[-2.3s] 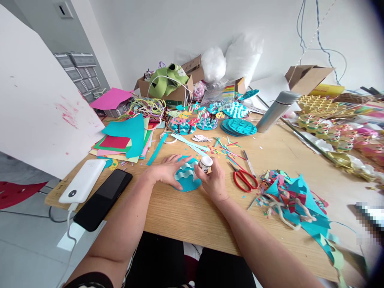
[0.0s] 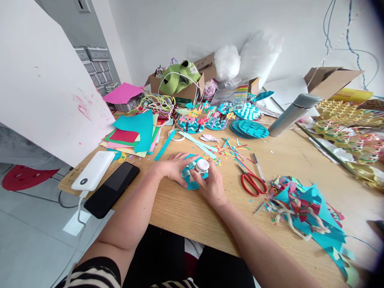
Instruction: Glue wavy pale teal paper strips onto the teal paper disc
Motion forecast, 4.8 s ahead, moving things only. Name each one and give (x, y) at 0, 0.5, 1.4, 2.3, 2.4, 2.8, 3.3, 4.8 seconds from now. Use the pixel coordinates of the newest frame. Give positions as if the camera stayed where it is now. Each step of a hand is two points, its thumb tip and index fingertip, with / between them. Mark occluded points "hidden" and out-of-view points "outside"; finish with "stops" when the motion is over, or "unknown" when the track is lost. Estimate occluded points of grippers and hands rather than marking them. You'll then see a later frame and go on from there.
small white glue bottle: (202, 166) (202, 166) (230, 159) (224, 163) (224, 163) (224, 163) (222, 163) (236, 159)
right hand: (192, 170)/(200, 171) (192, 170)/(200, 171) (221, 158)/(223, 162) (215, 162)/(222, 166) (215, 163)/(222, 166) (214, 163)/(221, 166) (214, 163)/(220, 167) (229, 155)/(230, 160)

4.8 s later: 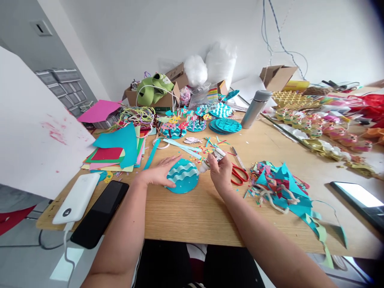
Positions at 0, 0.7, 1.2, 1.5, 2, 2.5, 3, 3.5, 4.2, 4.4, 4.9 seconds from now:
small white glue bottle: (216, 156) (181, 171) (179, 173) (178, 173) (178, 173) (178, 173) (203, 160) (209, 158) (215, 157) (216, 155) (222, 152)
left hand: (175, 187)/(182, 156) (174, 185)/(180, 155) (173, 184)/(180, 156) (171, 185)/(180, 156) (173, 185)/(180, 155) (173, 185)/(179, 155) (174, 180)/(177, 153) (172, 170)/(172, 151) (165, 158)/(165, 151) (165, 158)/(165, 152) (161, 154)/(160, 146)
right hand: (209, 154)/(212, 158) (173, 174)/(180, 176) (170, 176)/(178, 177) (169, 176)/(177, 178) (169, 176)/(177, 178) (169, 177)/(178, 178) (200, 155)/(201, 160) unknown

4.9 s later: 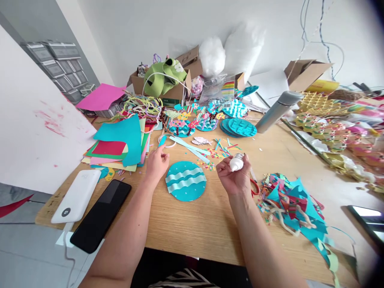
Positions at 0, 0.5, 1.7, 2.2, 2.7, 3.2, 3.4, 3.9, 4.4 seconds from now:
small white glue bottle: (237, 163) (251, 154) (243, 141) stops
pale teal paper strip: (195, 148) (195, 148) (195, 148) (195, 148) (190, 147) (188, 146) (181, 156) (195, 169) (269, 192)
left hand: (167, 155)/(166, 146) (164, 152)/(163, 143) (166, 154)/(165, 145) (165, 154)/(165, 145) (163, 153)/(163, 144) (173, 152)/(171, 146) (171, 151)/(168, 141) (174, 154)/(175, 143) (164, 157)/(167, 157)
right hand: (246, 152)/(234, 158) (265, 151)/(260, 154) (243, 138)/(251, 139) (202, 145)/(201, 145) (194, 149)/(196, 148) (197, 146)/(198, 147) (194, 164)/(196, 164) (211, 181)/(216, 182) (268, 206)/(265, 204)

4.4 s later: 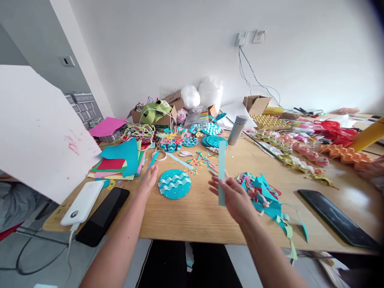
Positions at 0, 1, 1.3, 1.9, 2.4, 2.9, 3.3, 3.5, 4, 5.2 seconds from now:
pale teal paper strip: (221, 172) (305, 198) (275, 207) (228, 221) (199, 229) (198, 227) (199, 223) (192, 222) (190, 202) (179, 194)
left hand: (157, 164)/(159, 165) (165, 166)/(164, 165) (163, 167)/(161, 164) (165, 168)/(164, 164) (195, 232)/(196, 216) (193, 216)/(194, 217) (181, 210)/(181, 203) (185, 212)/(185, 203) (166, 201)/(164, 194) (160, 210)/(170, 198)
right hand: (220, 178)/(223, 182) (280, 213)/(262, 207) unknown

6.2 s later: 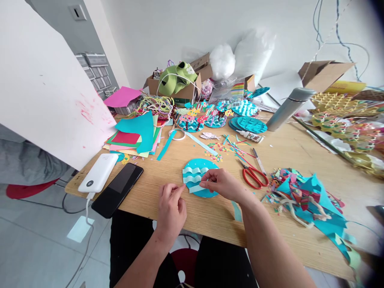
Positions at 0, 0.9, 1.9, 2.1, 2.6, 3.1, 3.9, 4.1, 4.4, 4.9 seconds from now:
left hand: (175, 198)/(187, 185) (176, 198)/(189, 186) (180, 200)/(191, 187) (181, 200)/(192, 187) (181, 200)/(192, 187) (183, 198)/(193, 188) (185, 200)/(193, 190) (184, 199)/(194, 189) (181, 199)/(193, 188) (193, 195)/(194, 188)

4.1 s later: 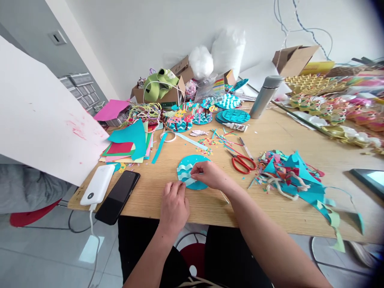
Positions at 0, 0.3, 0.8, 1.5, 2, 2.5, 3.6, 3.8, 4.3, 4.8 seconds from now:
left hand: (180, 195)/(189, 184) (177, 196)/(187, 183) (187, 190)/(188, 183) (189, 185)/(189, 184) (189, 186)/(189, 182) (186, 194)/(190, 181) stops

